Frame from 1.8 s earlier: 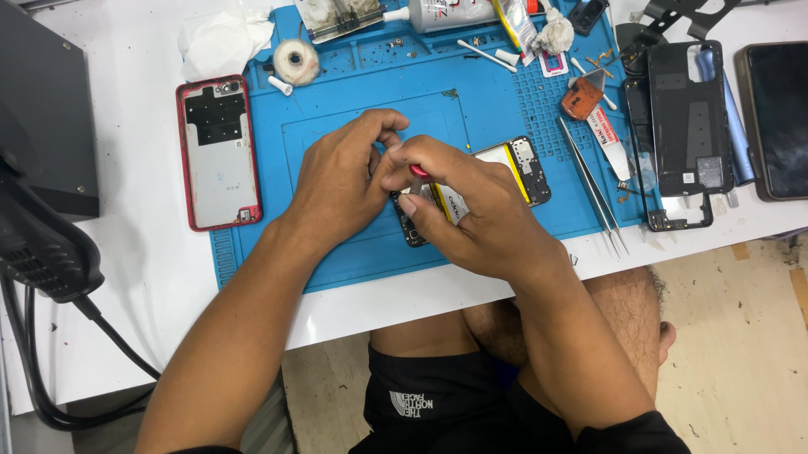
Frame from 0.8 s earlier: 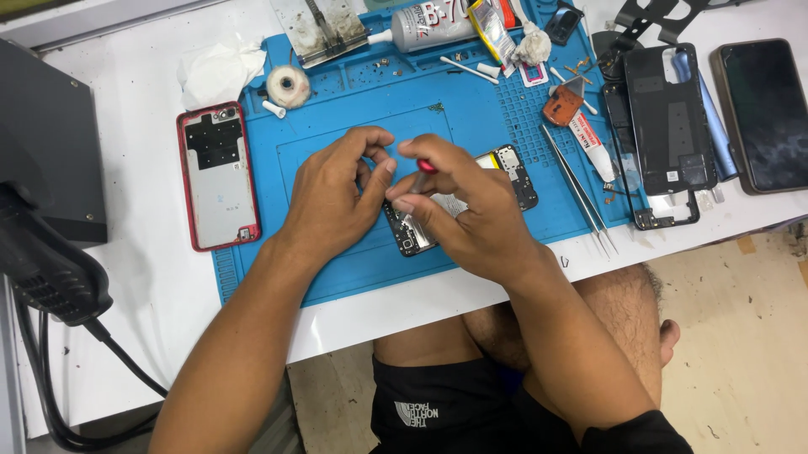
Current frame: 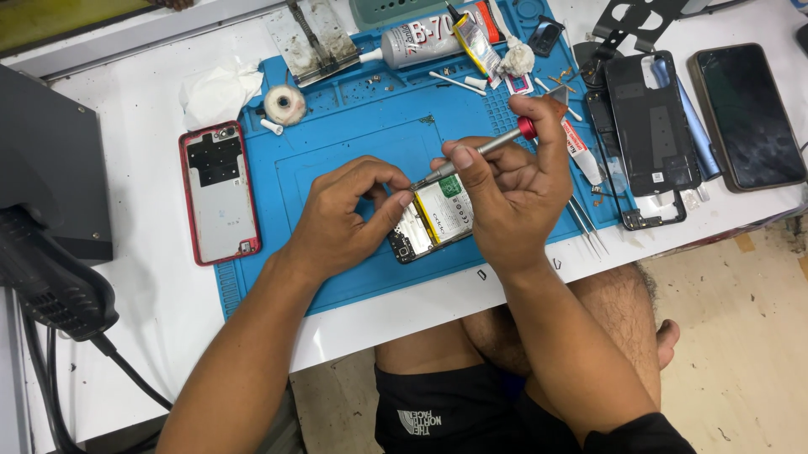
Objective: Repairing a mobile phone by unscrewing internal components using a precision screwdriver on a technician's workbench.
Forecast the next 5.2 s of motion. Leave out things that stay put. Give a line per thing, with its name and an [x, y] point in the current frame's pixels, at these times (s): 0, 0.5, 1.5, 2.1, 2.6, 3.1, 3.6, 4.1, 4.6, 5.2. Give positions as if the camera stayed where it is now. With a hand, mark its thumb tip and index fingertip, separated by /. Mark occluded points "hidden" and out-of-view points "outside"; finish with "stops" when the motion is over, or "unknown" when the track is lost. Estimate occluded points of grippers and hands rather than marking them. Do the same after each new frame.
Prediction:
silver precision screwdriver with red cap: [472, 155] [467, 161] [480, 158] [470, 171] [422, 204] [413, 209] [408, 205] [410, 199] stops
left hand: [408, 194]/[407, 191] [396, 190]/[399, 194] [397, 182]/[405, 188] [367, 174]/[394, 173] [358, 171]/[384, 162] stops
right hand: [458, 148]/[508, 106] [457, 156]/[503, 112] [476, 153]/[530, 113] [465, 160]/[515, 115] [415, 202]/[432, 155] [406, 207]/[415, 165] [397, 211]/[400, 172] [396, 206]/[400, 166] [398, 208]/[396, 164] [387, 212]/[401, 173]

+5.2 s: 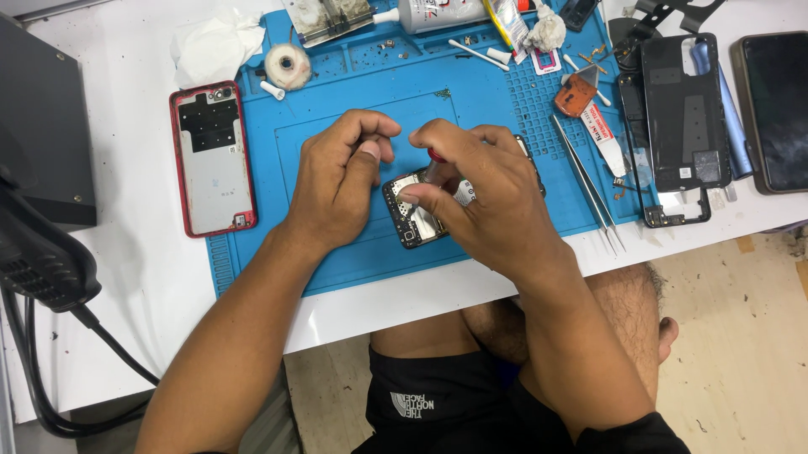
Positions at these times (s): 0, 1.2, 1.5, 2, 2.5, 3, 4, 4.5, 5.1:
silver precision screwdriver with red cap: [427, 177] [422, 178] [421, 181] [463, 151] [482, 139] [504, 134] [502, 139] [499, 145] [445, 199]
left hand: [370, 144]/[397, 133] [369, 146]/[396, 134] [372, 146]/[400, 135] [415, 195]/[427, 187] [421, 173]/[422, 172] [407, 155]/[418, 160] [410, 162]/[419, 168] [414, 168]/[424, 172] [377, 142]/[392, 123]
right hand: [398, 194]/[415, 151] [406, 188]/[403, 150] [401, 196]/[410, 153] [444, 157]/[483, 90] [465, 142]/[522, 85] [498, 130]/[567, 82] [494, 135]/[558, 87] [492, 137]/[556, 88] [429, 189]/[449, 145]

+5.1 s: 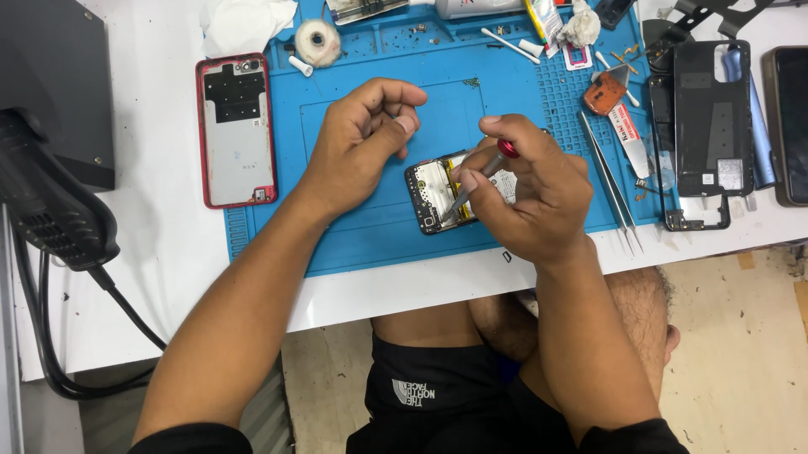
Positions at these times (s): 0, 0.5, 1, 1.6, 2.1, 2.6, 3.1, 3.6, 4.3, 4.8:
silver precision screwdriver with red cap: [477, 180] [464, 189] [466, 185] [471, 185] [471, 185] [469, 185] [467, 189] [475, 190] [478, 180] [455, 172]
left hand: [409, 119]/[426, 101] [405, 116]/[421, 95] [405, 115]/[421, 94] [406, 116]/[422, 96] [405, 118]/[423, 97] [406, 116]/[424, 96] [409, 115]/[426, 96] [409, 115]/[427, 95] [472, 192]/[471, 181] [458, 172]/[465, 185]
right hand: [461, 169]/[488, 125] [449, 185]/[458, 144] [452, 184]/[465, 141] [459, 187]/[467, 144] [461, 182]/[466, 156] [458, 188]/[462, 152] [459, 190]/[454, 162] [464, 187]/[455, 159] [480, 190]/[470, 141] [719, 449]/[683, 349]

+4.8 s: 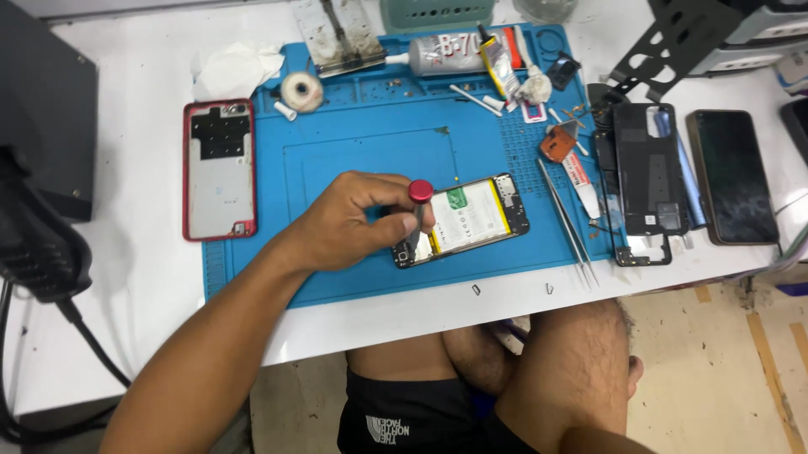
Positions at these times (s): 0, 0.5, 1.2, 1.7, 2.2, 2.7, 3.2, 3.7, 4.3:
silver precision screwdriver with red cap: [418, 218] [407, 223] [407, 231] [417, 241] [431, 256] [427, 254] [423, 250] [609, 296] outside
left hand: [421, 218]/[427, 229] [406, 226]/[423, 238] [400, 234]/[422, 246] [406, 253]/[427, 268] [423, 267]/[441, 281] [418, 258]/[440, 268] [365, 186]/[400, 195] [383, 200]/[406, 198] [387, 197]/[409, 189]
right hand: outside/[598, 382] outside [554, 393]/[551, 367] [554, 426]/[556, 400] unknown

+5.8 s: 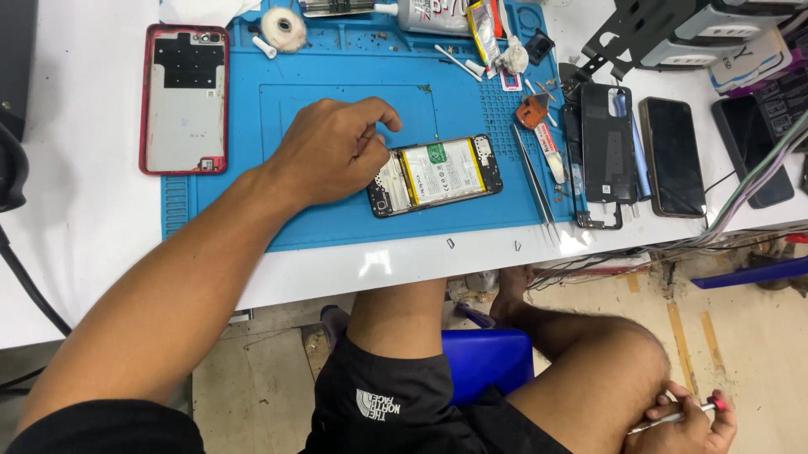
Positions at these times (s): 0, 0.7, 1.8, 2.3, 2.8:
silver precision screwdriver with red cap: [677, 415] [605, 353] [520, 140] [515, 59] [505, 76]
red phone back cover: [184, 100] [184, 100] [184, 100] [195, 97] [338, 51]
left hand: [374, 141]/[394, 134] [375, 140]/[387, 140] [242, 60]/outside [245, 80]/[151, 44] [367, 99]/outside
right hand: [691, 403]/[717, 396] [629, 339]/[634, 322] [516, 145]/[518, 107] [514, 55]/[523, 21] [505, 56]/[513, 22]

